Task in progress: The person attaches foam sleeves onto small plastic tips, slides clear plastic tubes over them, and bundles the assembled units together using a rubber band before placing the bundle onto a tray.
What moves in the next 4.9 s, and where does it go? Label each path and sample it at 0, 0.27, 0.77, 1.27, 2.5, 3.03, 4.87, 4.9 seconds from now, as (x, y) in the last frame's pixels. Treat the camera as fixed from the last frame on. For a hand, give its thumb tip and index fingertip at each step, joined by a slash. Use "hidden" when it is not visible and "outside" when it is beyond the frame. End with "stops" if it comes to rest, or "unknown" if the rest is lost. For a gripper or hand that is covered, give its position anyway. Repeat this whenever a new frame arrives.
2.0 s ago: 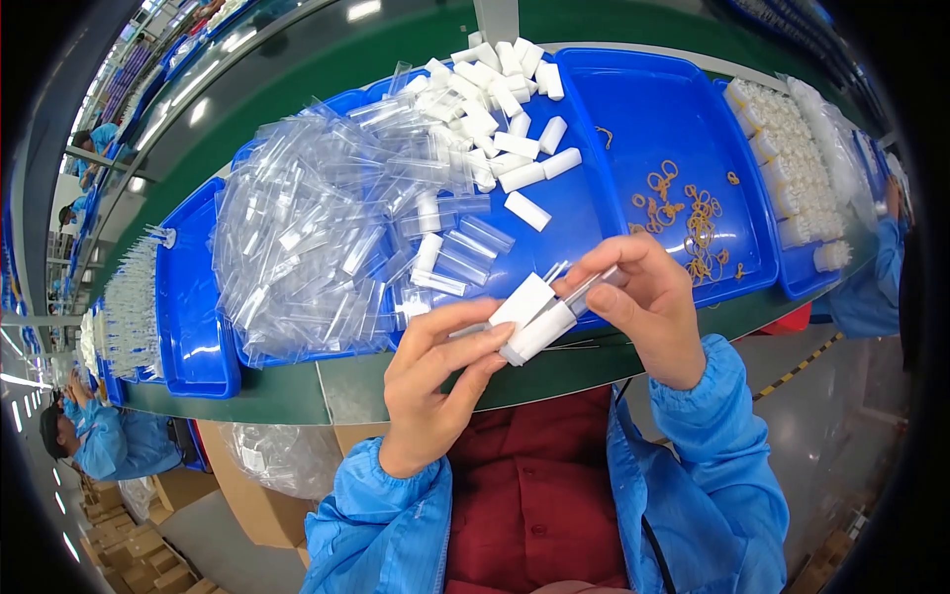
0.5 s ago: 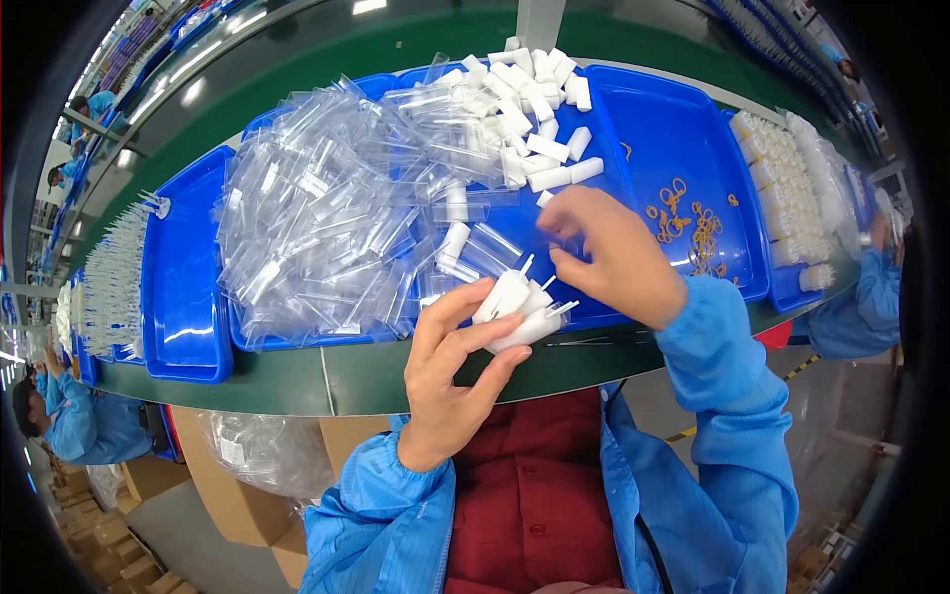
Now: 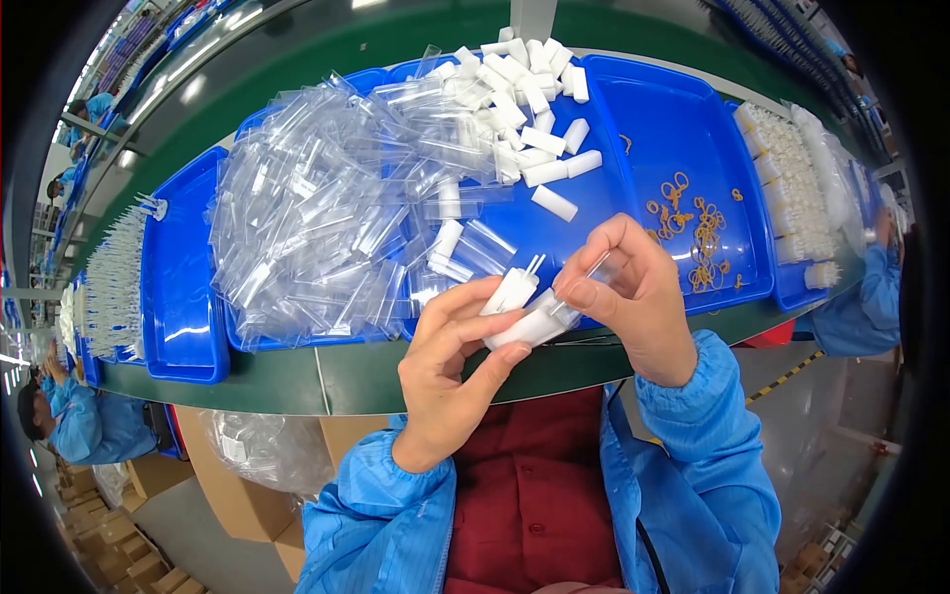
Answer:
white foam bundle on pronged holder: (522, 310) (527, 308) (536, 312) (532, 300) (552, 316) (516, 338) (534, 286) (534, 286)
clear plastic sleeve: (580, 281) (593, 289) (596, 297) (583, 297) hidden hidden hidden hidden
clear plastic sleeve: (491, 239) (491, 239) (491, 239) (491, 239) (491, 239) (491, 237) (581, 270) (573, 276)
left hand: (524, 349)/(519, 312) (529, 345)/(524, 309) (547, 335)/(545, 310) (543, 337)/(539, 299) (544, 363)/(554, 321) (523, 375)/(512, 347) (533, 316)/(533, 278) (534, 316)/(533, 278)
right hand: (562, 285)/(581, 254) (554, 299)/(594, 262) (562, 305)/(600, 271) (573, 302)/(585, 272) (578, 335)/(586, 314) (508, 249)/(498, 221) (587, 283)/(602, 243) (581, 287)/(597, 248)

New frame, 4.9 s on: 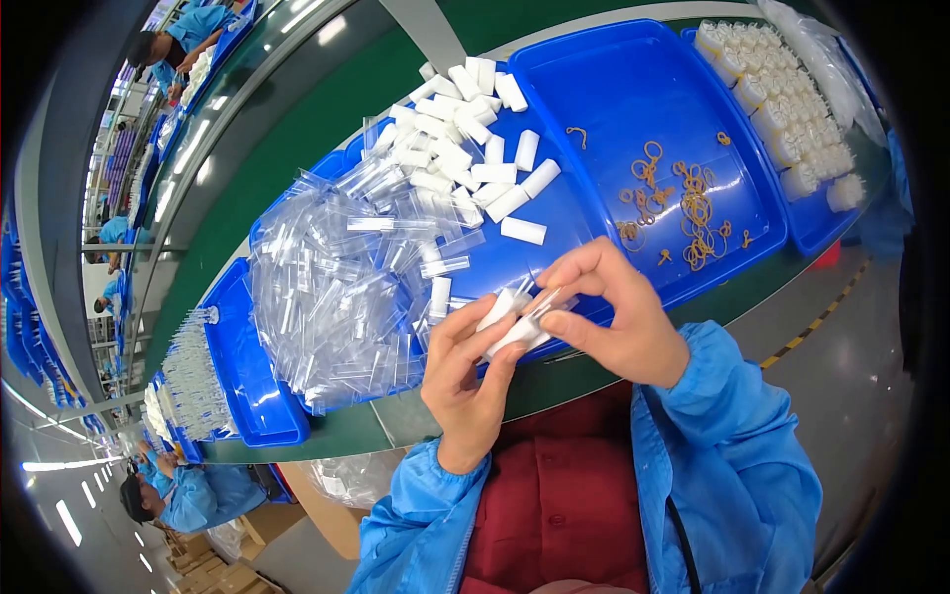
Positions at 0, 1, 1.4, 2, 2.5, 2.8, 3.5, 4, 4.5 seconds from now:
white foam bundle on pronged holder: (514, 322) (536, 329) (531, 328) (536, 344) (497, 368) (504, 359) (502, 337) stops
left hand: (521, 347)/(509, 317) (512, 367)/(496, 342) (518, 360)/(494, 312) (529, 373)/(528, 329) (496, 403)/(477, 364) (501, 389)/(490, 350) (503, 360)/(489, 333) (510, 350)/(499, 331) (516, 351)/(499, 331)
right hand: (548, 320)/(558, 275) (555, 343)/(560, 298) (563, 348)/(562, 306) (564, 347)/(558, 319) (477, 267)/(457, 252) (533, 267)/(518, 250) (531, 316)/(534, 275) (533, 332)/(542, 292) (539, 328)/(545, 290)

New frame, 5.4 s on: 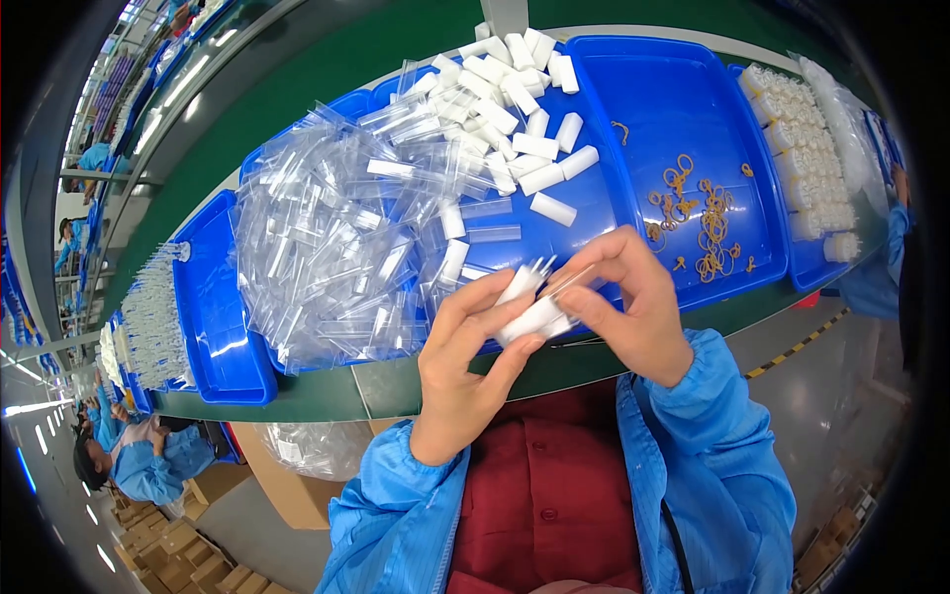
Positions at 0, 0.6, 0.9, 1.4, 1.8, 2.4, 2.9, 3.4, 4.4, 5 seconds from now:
white foam bundle on pronged holder: (531, 306) (550, 315) (558, 326) (529, 326) (516, 311) (531, 302) (533, 305) (551, 298) (549, 325) (542, 330)
clear plastic sleeve: (494, 233) (494, 233) (494, 233) (533, 226) (571, 219) (572, 272) (577, 290) (564, 291) hidden hidden
left hand: (533, 335)/(526, 294) (538, 356)/(518, 310) (544, 369)/(536, 313) (532, 363)/(522, 332) (519, 346)/(509, 311) (528, 332)/(524, 302) (537, 328)/(531, 301) (527, 342)/(522, 303) (523, 314)/(544, 279) (557, 333)/(567, 291)
right hand: (564, 297)/(576, 263) (566, 338)/(569, 288) (574, 352)/(564, 272) (516, 240)/(496, 224) (560, 242)/(562, 185) (558, 293)/(579, 247) (564, 305)/(581, 266) (593, 283)/(606, 246) (573, 350)/(553, 274) (558, 352)/(532, 287)

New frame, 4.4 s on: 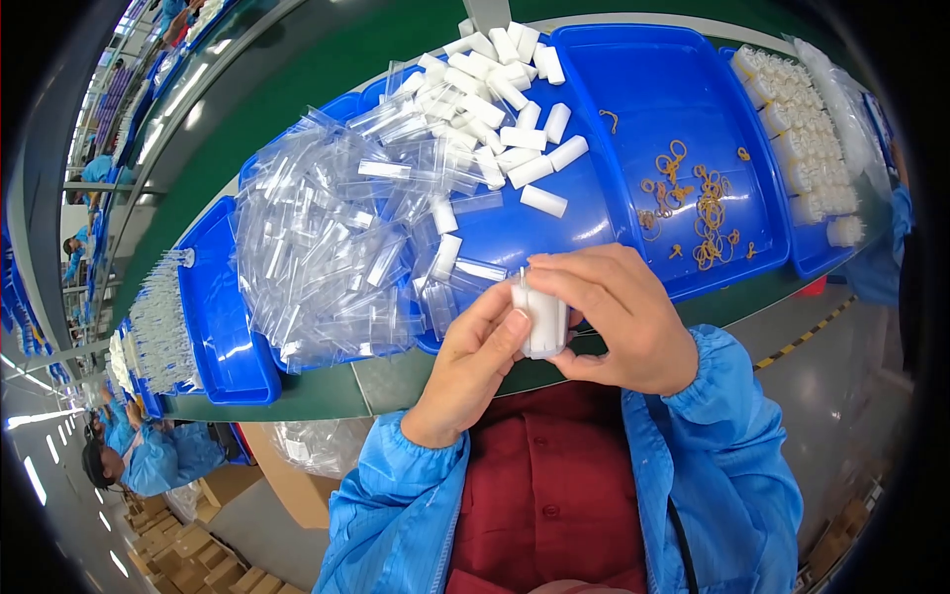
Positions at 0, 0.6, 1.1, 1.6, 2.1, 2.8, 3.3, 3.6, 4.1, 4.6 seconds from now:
white foam bundle on pronged holder: (540, 318) (533, 323) (521, 323) (500, 315) (513, 306) (495, 286) (571, 279) (555, 278) (582, 321) (496, 301)
yellow rubber band: hidden hidden hidden hidden (706, 227) (669, 251) (610, 268) (604, 266) (574, 281) (588, 253)
left hand: (513, 307)/(536, 272) (546, 325)/(559, 283) (569, 347)/(558, 314) (557, 324)/(534, 307) (579, 314)/(557, 299) (548, 268)/(520, 260) (593, 278)/(572, 259) (572, 273)/(554, 256) (596, 343)/(580, 304) (573, 316)/(543, 256)
right hand: (567, 343)/(540, 266) (551, 345)/(518, 279) (628, 317)/(632, 241) (728, 220)/(728, 205) (716, 227)/(710, 221) (700, 232)/(692, 239) (623, 271)/(626, 266) (692, 266)/(677, 243) (597, 343)/(582, 253) (739, 189)/(655, 140)

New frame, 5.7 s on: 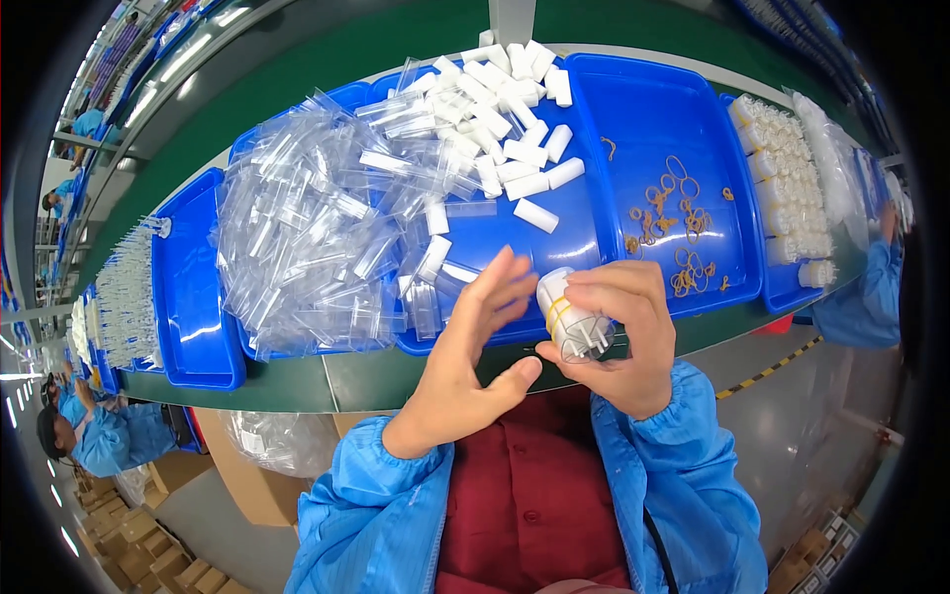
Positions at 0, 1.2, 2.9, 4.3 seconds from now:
white foam bundle on pronged holder: (573, 313) (544, 356) (573, 305) (551, 350)
yellow rubber band: (558, 312) (543, 367) (580, 304) (549, 343)
left hand: (552, 368)/(511, 250) (540, 411)/(521, 297) (544, 360)/(515, 288) (532, 381)/(536, 306)
right hand: (544, 346)/(567, 292) (562, 407)/(555, 299) (593, 320)/(599, 256) (563, 379)/(563, 308)

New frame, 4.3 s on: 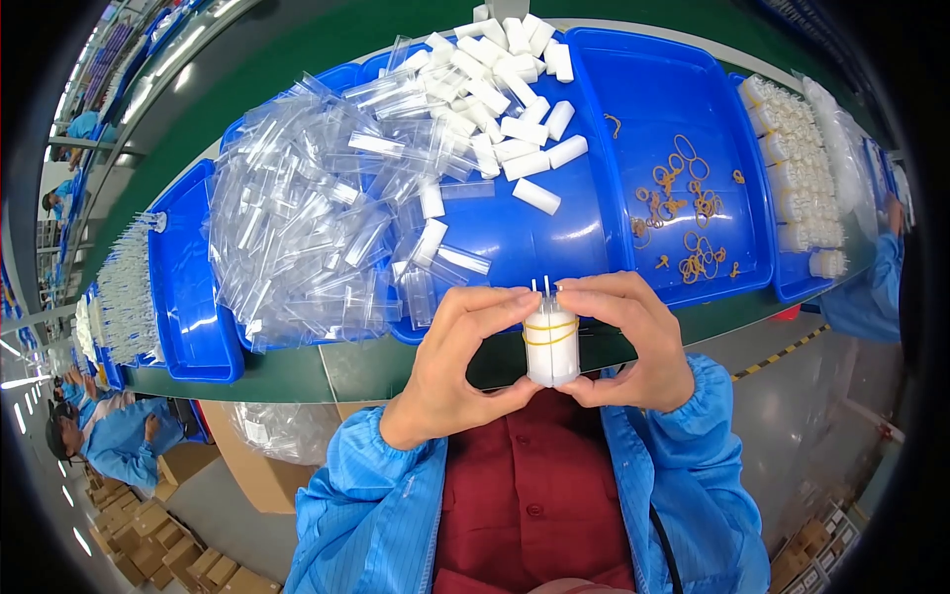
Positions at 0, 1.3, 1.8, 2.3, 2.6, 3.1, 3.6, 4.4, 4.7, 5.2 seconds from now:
white foam bundle on pronged holder: (551, 343) (540, 330) (622, 303) (814, 262) (810, 259) (814, 262) stops
yellow rubber band: (551, 333) (541, 318) (638, 321) hidden hidden hidden hidden hidden hidden hidden
clear pronged plastic holder: (154, 221) (154, 221) (154, 221) (154, 221) (154, 221) (154, 221) (154, 221) (150, 215) (149, 213) (279, 316)
white foam sleeve: (536, 196) (536, 196) (536, 196) (536, 196) (536, 196) (536, 196) (524, 198) (567, 224) (559, 244) (547, 229)
left hand: (533, 371)/(536, 295) (536, 376)/(521, 277) (550, 358)/(560, 280) (543, 337)/(565, 285) (532, 333)/(551, 292) (524, 340)/(540, 305) (478, 350)/(485, 330) (171, 214)/(168, 204) (171, 216)/(162, 208) (328, 351)/(310, 334)
right hand: (566, 369)/(565, 296) (571, 361)/(562, 289) (644, 335)/(660, 262) (808, 267)/(834, 265) (811, 272)/(831, 262) (816, 277)/(831, 262) (565, 195)/(564, 175) (574, 234)/(571, 204) (566, 253)/(563, 220) (564, 214)/(552, 185)

